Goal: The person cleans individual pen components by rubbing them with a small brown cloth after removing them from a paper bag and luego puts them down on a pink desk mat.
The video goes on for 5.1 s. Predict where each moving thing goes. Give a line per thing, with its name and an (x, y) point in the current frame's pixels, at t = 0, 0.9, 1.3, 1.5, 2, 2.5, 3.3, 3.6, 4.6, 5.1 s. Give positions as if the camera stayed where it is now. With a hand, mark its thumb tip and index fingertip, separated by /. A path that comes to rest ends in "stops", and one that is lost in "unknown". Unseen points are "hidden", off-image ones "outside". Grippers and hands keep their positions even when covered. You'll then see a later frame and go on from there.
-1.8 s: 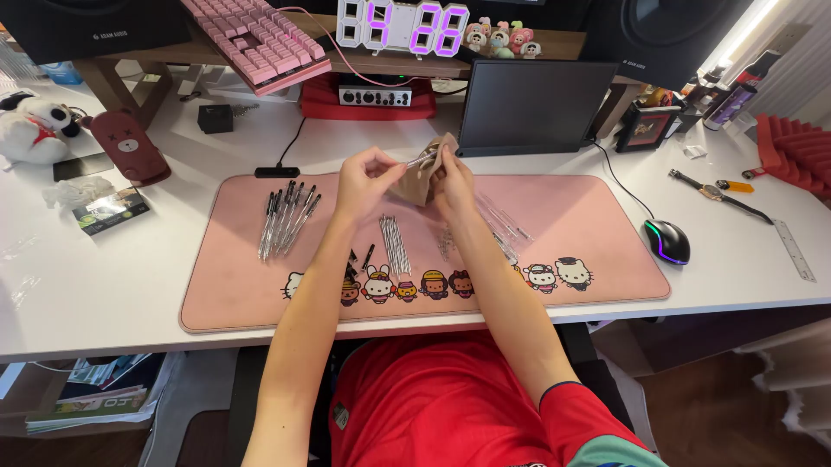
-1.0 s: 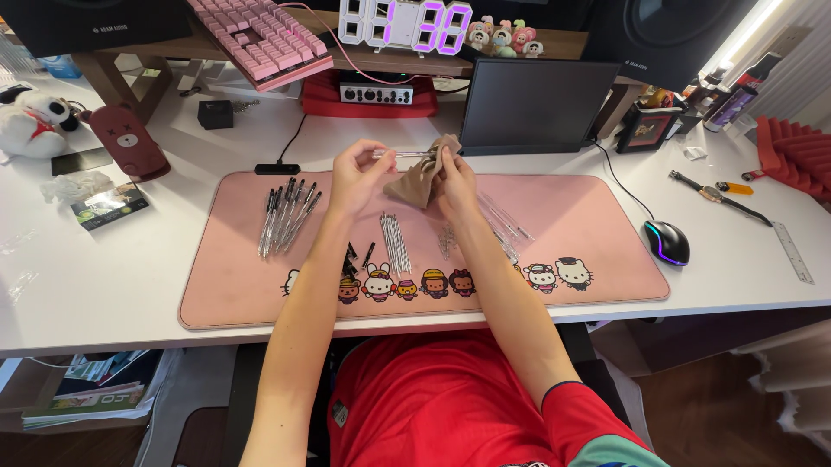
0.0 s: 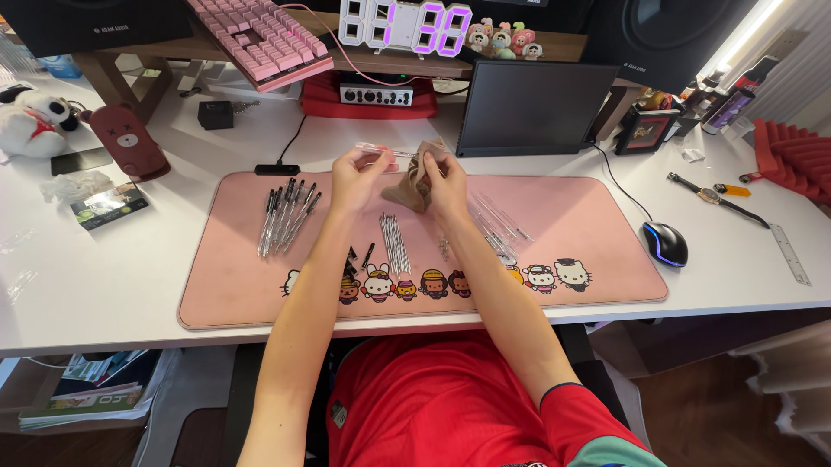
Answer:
clear pen barrel: (387, 152) (407, 166) (408, 168) (411, 170) (411, 168) (411, 167) (416, 168) (416, 167) (424, 162) (422, 147)
left hand: (393, 151)/(386, 146) (406, 168)/(406, 168) (409, 171)/(405, 169) (408, 174)/(403, 173) (410, 177)/(405, 172) (407, 173)/(407, 174) (407, 180)/(405, 175) (407, 180)/(407, 176) (411, 180)/(407, 179) (411, 166)/(405, 177)
right hand: (426, 150)/(428, 161) (422, 149)/(415, 155) (421, 150)/(413, 161) (429, 146)/(420, 152) (426, 151)/(416, 154) (422, 152)/(415, 163) (439, 150)/(439, 160) (439, 151)/(438, 161) (436, 148)/(429, 163) (415, 153)/(412, 169)

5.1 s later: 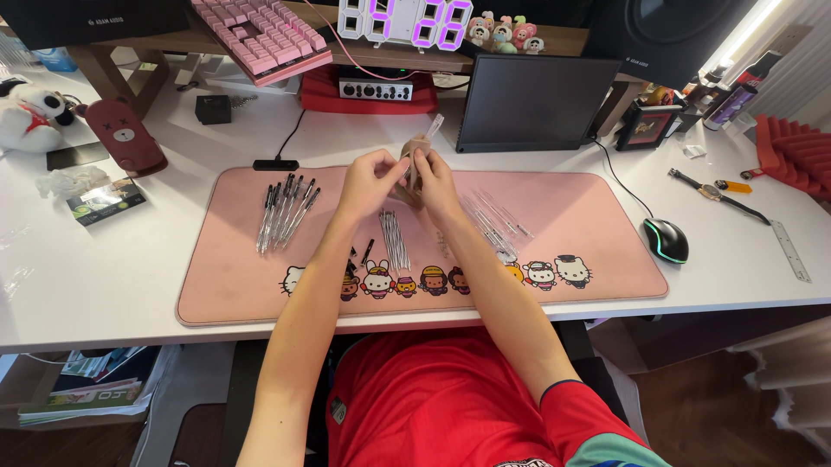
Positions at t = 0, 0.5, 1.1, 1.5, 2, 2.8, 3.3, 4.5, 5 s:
small brown cloth: (410, 171) (409, 169) (408, 173) (407, 174) (407, 175) (395, 174) (391, 171) (406, 184) (406, 184)
clear pen barrel: (422, 143) (424, 147) (427, 142) (428, 143) (424, 142) (394, 142) (370, 137) (363, 142) (364, 143)
left hand: (411, 162)/(405, 174) (398, 153)/(396, 163) (381, 145)/(377, 149) (380, 145)/(375, 148) (384, 146)/(379, 148) (389, 139)/(393, 138) (373, 131)/(374, 128) (351, 124)/(357, 125) (353, 126)/(358, 126)
right hand: (415, 149)/(411, 165) (419, 148)/(412, 153) (422, 148)/(414, 150) (422, 148)/(413, 151) (418, 150)/(410, 157) (393, 165)/(392, 175) (386, 171)/(384, 174) (437, 231)/(444, 225) (447, 255)/(457, 252)

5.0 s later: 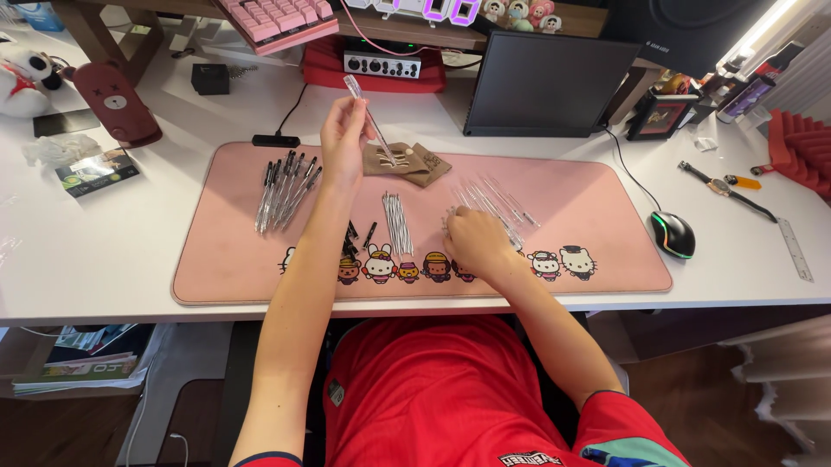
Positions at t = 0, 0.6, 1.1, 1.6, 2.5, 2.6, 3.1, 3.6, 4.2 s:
clear pen barrel: (371, 119) (371, 120) (390, 142) (387, 134) (406, 136) (406, 139) (428, 159) stops
small metal pen tip: hidden hidden (431, 169) (418, 153) (451, 135) (454, 136) (453, 140) (444, 141) (441, 140)
left hand: (361, 101)/(365, 101) (359, 102)/(366, 102) (410, 133)/(414, 133) (416, 143)/(410, 143) (411, 133)/(425, 130) (415, 139)/(420, 136) (429, 154)/(443, 160) stops
right hand: (450, 238)/(460, 235) (450, 242)/(463, 240) (428, 177)/(436, 178) (417, 163)/(419, 164) (453, 134)/(456, 128) (457, 132)/(459, 131) (459, 131)/(462, 129) (443, 139)/(445, 137) (443, 139)/(442, 139)

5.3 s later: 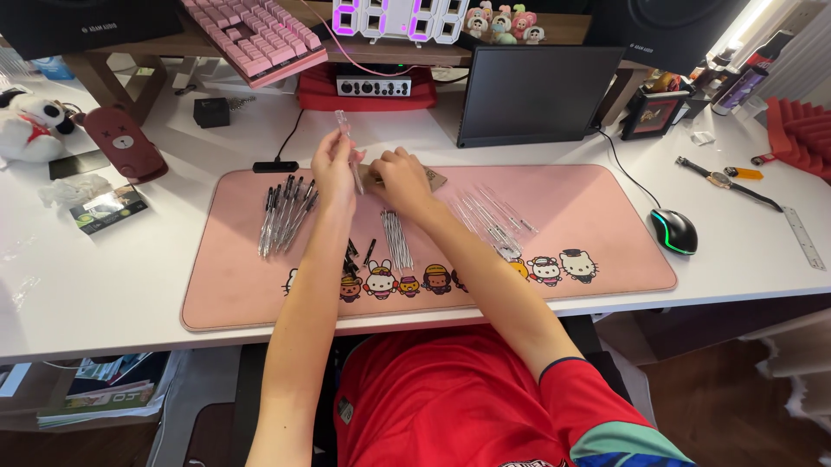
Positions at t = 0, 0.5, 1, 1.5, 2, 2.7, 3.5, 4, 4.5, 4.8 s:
small brown cloth: (403, 179) (384, 164) (397, 155) (406, 159) (427, 155) (425, 154) (427, 153) (422, 155) (404, 168) (404, 172)
clear pen barrel: (351, 152) (338, 136) (380, 149) (393, 155) (371, 169) (357, 186) stops
thin white pen refill: hidden hidden hidden hidden hidden hidden hidden (390, 168) (411, 137) (418, 134)
left hand: (344, 135)/(345, 127) (349, 133)/(351, 127) (394, 155)/(394, 158) (398, 157)/(399, 159) (370, 179)/(366, 175) (374, 199)/(364, 195) (386, 217)/(375, 211) (396, 179)/(384, 189) (405, 139)/(400, 146) (404, 133)/(399, 142)
right hand: (370, 187)/(372, 173) (388, 153)/(387, 141) (402, 150)/(397, 156) (412, 143)/(406, 151) (451, 130)/(444, 135) (449, 131)/(443, 136) (447, 131)/(441, 134) (430, 136)/(425, 144) (408, 151)/(405, 161) (402, 158)/(404, 171)

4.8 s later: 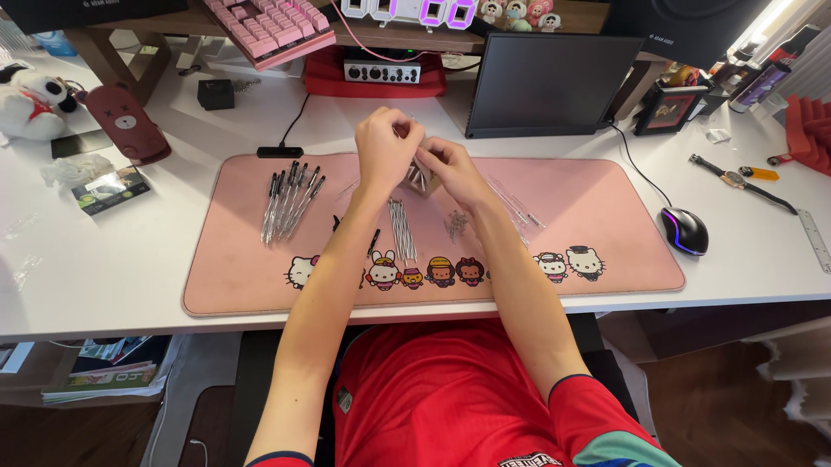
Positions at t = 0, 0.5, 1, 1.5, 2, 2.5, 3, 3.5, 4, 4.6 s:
small brown cloth: (418, 171) (433, 148) (432, 149) (430, 150) (432, 149) (432, 148) (427, 150) (431, 147) (430, 151) (421, 157)
thin white pen refill: (429, 126) (440, 122) (443, 128) (440, 131) (428, 143) (426, 146) (422, 146) (421, 141) (415, 150) (394, 130)
left hand: (415, 125)/(408, 134) (435, 155)/(424, 159) (422, 154)/(414, 158) (418, 151)/(411, 157) (421, 155)/(407, 166) (424, 158)/(412, 165) (420, 155)/(411, 164) (418, 150)/(410, 161) (423, 159)/(424, 143) (392, 128)/(394, 123)
right hand: (411, 151)/(413, 164) (435, 128)/(431, 134) (438, 127)/(436, 137) (436, 129)/(433, 140) (438, 125)/(434, 139) (440, 128)/(436, 141) (431, 128)/(429, 142) (437, 127)/(435, 140) stops

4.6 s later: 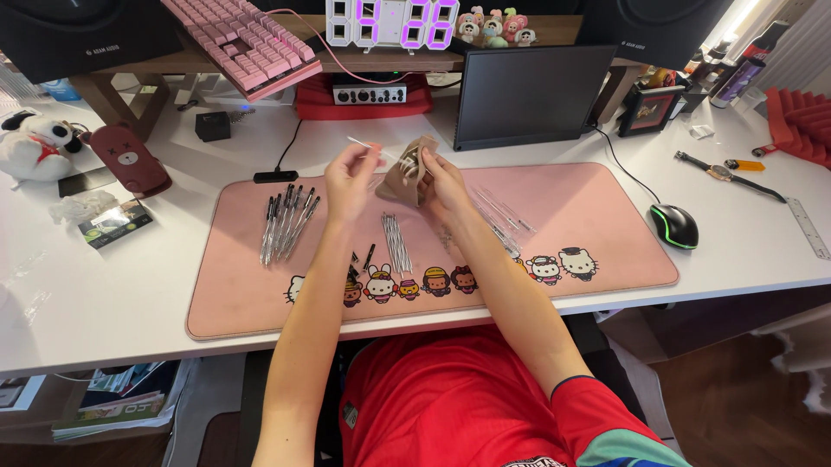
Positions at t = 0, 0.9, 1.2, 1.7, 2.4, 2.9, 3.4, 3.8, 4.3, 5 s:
small brown cloth: (406, 175) (413, 168) (417, 165) (421, 166) (410, 171) (419, 168) (413, 170) (427, 164) (409, 181) (413, 187)
thin white pen refill: (378, 152) (406, 164) (407, 162) (400, 142) (413, 148) (406, 144) (411, 155) (412, 159) (384, 131) (413, 156)
left hand: (375, 150)/(378, 145) (410, 172)/(400, 173) (402, 173)/(399, 172) (390, 163)/(390, 167) (403, 170)/(402, 174) (391, 164)/(392, 170) (406, 172)/(404, 177) (399, 168)/(399, 171) (370, 152)/(371, 158) (399, 169)/(398, 174)
right hand: (421, 149)/(418, 158) (414, 149)/(410, 157) (424, 143)/(421, 152) (432, 136)/(430, 152) (411, 154)/(409, 163) (428, 139)/(425, 149) (414, 150)/(412, 158) (442, 137)/(440, 143) (416, 159)/(420, 151) (422, 147)/(414, 149)

